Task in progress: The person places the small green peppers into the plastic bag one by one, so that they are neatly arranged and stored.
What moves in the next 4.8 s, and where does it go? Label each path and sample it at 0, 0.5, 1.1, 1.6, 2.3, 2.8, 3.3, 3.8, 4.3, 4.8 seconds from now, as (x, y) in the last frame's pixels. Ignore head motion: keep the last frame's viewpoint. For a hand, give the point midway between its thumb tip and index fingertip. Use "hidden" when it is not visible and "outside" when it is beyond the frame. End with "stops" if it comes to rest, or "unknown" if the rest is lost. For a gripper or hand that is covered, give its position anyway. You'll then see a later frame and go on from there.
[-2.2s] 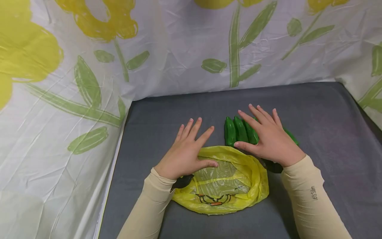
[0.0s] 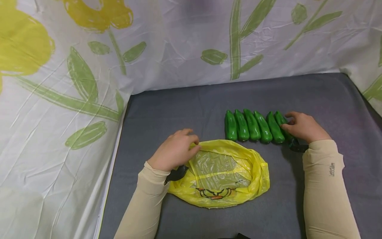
small green pepper: (284, 125) (288, 124) (276, 123) (247, 131) (227, 153) (225, 159) (226, 161) (231, 165) stops
left hand: (196, 146) (193, 149) (192, 147) (191, 144) (186, 147) (190, 143) (188, 145) (187, 146) (180, 146) (180, 147)
right hand: (280, 120) (282, 117) (271, 114) (243, 125) (221, 142) (219, 149) (221, 148) (225, 146) (249, 128) (271, 118)

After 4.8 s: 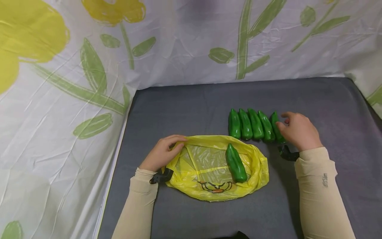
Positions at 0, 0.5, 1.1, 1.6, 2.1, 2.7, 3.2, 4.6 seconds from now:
small green pepper: (277, 127) (277, 125) (278, 125) (270, 124) (255, 129) (230, 147) (221, 156) (220, 159)
right hand: (275, 119) (276, 124) (277, 124) (266, 122) (250, 128) (226, 144) (216, 154) (216, 160)

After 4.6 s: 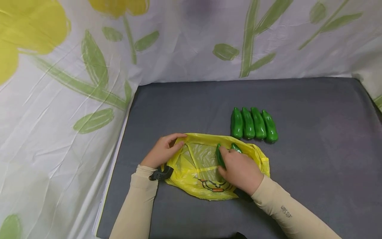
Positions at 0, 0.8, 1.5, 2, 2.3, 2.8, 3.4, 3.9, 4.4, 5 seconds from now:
small green pepper: (270, 126) (270, 126) (270, 126) (270, 126) (273, 122) (273, 122) (276, 123) (277, 121) (268, 122) (257, 122)
right hand: (218, 159) (236, 136) (262, 121) (266, 121) (265, 123) (266, 125) (269, 124) (271, 122) (263, 123) (248, 126)

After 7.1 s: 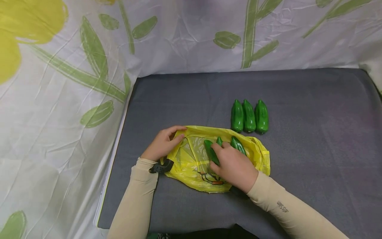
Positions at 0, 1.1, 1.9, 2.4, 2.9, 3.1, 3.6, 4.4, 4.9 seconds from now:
right hand: (208, 154) (209, 158) (224, 133) (242, 119) (252, 115) (253, 116) (256, 118) (260, 118) (257, 119)

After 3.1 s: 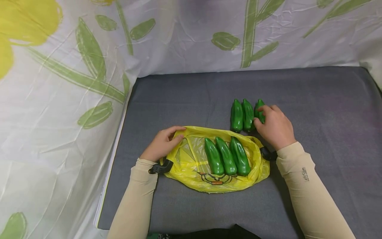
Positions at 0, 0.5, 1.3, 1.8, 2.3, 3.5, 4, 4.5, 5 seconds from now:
small green pepper: (260, 113) (261, 114) (264, 114) (260, 114) (249, 118) (214, 145) (207, 151) stops
right hand: (253, 115) (256, 117) (260, 117) (257, 118) (246, 123) (211, 150) (206, 156) (203, 159) (198, 162)

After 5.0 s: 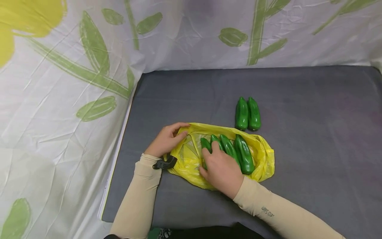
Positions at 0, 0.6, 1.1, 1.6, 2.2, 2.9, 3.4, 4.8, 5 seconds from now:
small green pepper: (254, 114) (254, 114) (254, 114) (254, 114) (254, 114) (254, 113) (255, 113) (235, 114) (230, 117)
right hand: (200, 160) (199, 160) (211, 138) (236, 113) (251, 108) (250, 110) (252, 111) (232, 113) (226, 117)

